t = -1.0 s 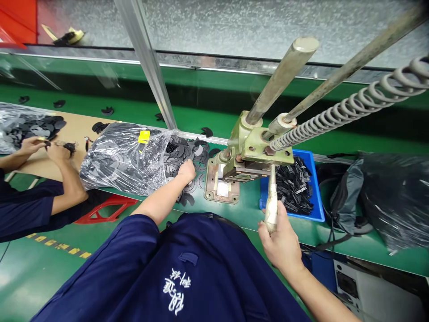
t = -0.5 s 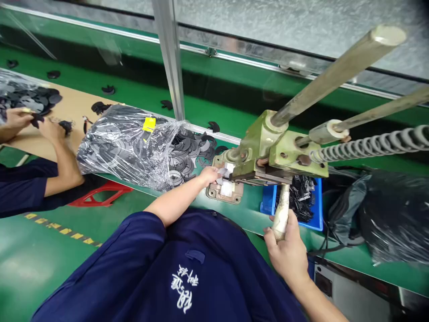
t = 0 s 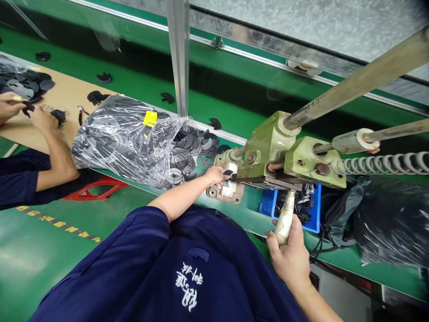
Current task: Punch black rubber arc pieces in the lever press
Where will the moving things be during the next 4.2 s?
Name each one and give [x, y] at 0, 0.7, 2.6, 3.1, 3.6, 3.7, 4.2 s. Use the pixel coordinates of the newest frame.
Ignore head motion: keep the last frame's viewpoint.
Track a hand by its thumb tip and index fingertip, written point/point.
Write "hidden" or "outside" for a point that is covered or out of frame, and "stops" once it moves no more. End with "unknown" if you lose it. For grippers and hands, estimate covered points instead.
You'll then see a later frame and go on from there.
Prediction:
left hand: [232, 177]/[225, 178] [231, 176]/[225, 177] [230, 170]/[230, 177] [206, 166]/[209, 164] [205, 166]/[207, 164] [205, 168]/[207, 167] [204, 163]/[208, 162]

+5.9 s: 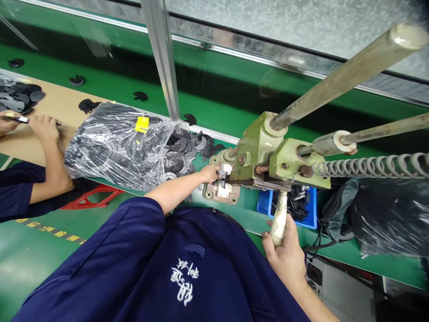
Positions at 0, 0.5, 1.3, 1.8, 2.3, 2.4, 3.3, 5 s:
tape-wrapped press lever: [280, 220] [279, 220] [279, 220] [358, 256] stops
black rubber arc piece: [223, 183] [223, 183] [222, 183] [220, 189] [233, 214] [234, 214] [239, 210] [229, 124]
black rubber arc piece: [221, 173] [221, 173] [219, 174] [217, 180] [228, 200] [229, 200] [232, 197] hidden
left hand: [222, 179]/[220, 177] [221, 179]/[222, 177] [220, 177]/[218, 175] [217, 183]/[212, 184] [230, 203]/[224, 204] [231, 204]/[224, 205] [234, 206]/[224, 211] [221, 148]/[218, 145]
right hand: [265, 231]/[283, 212] [266, 230]/[282, 213] [265, 230]/[282, 212] [278, 220]/[277, 205] [231, 206]/[229, 204] [231, 206]/[229, 204] [231, 210]/[228, 212] [269, 218]/[270, 216]

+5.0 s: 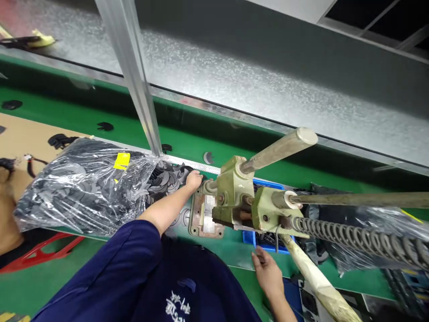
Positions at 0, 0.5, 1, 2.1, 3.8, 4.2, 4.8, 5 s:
tape-wrapped press lever: [316, 280] [316, 280] [316, 280] [316, 280] [287, 285] [261, 249] stops
small black plastic strip: hidden hidden hidden [212, 228] hidden hidden [207, 212] [207, 212]
left hand: [201, 178]/[199, 175] [188, 216]/[188, 214] [209, 235]/[209, 230] [213, 236]/[210, 232] [203, 213]/[205, 213] [201, 213]/[205, 214] [174, 200]/[174, 197] [177, 219]/[176, 209]

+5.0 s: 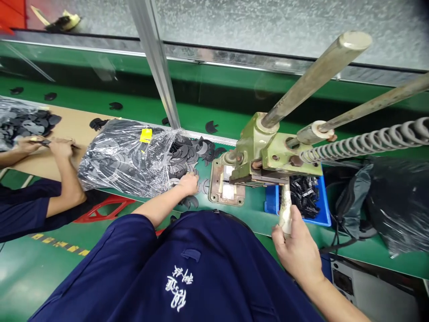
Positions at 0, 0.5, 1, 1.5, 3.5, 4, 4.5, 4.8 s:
black rubber arc piece: hidden hidden [207, 179] [223, 175] [229, 178] [227, 179] [226, 184] [226, 184]
left hand: [199, 188]/[197, 180] [197, 180]/[199, 175] [210, 173]/[210, 174] [227, 178]/[223, 178] [229, 181]/[226, 179] [228, 181]/[224, 180] [218, 174]/[216, 176] [198, 174]/[195, 163]

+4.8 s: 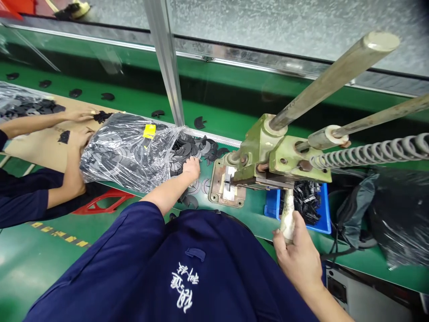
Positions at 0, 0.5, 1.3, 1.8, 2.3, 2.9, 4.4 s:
black rubber arc piece: hidden [211, 168] [215, 175] [214, 175] [222, 176] [224, 176] [225, 175]
left hand: [199, 172]/[197, 162] [208, 164]/[206, 164] [213, 174]/[209, 177] [219, 179]/[214, 173] [224, 180]/[223, 180] stops

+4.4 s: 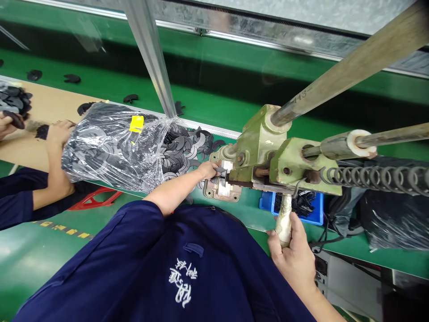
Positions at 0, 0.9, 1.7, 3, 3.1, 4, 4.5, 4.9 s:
tape-wrapped press lever: [284, 222] [373, 262] [376, 269] stops
black rubber arc piece: [223, 182] [215, 181] [226, 205] [216, 201] [216, 200] [213, 198] stops
black rubber arc piece: [221, 170] [212, 172] [228, 199] [222, 198] [222, 197] [219, 195] [219, 195] [220, 191]
left hand: [221, 175]/[220, 174] [216, 174]/[213, 175] [229, 197]/[222, 202] [205, 194]/[211, 199] [204, 193]/[210, 197] [200, 189]/[208, 192] [201, 191]/[209, 192] [205, 200]/[216, 194]
right hand: [272, 229]/[291, 211] [341, 230]/[331, 204] [230, 205]/[227, 200] [230, 205]/[225, 195] [229, 204]/[224, 195] [226, 202]/[219, 195] stops

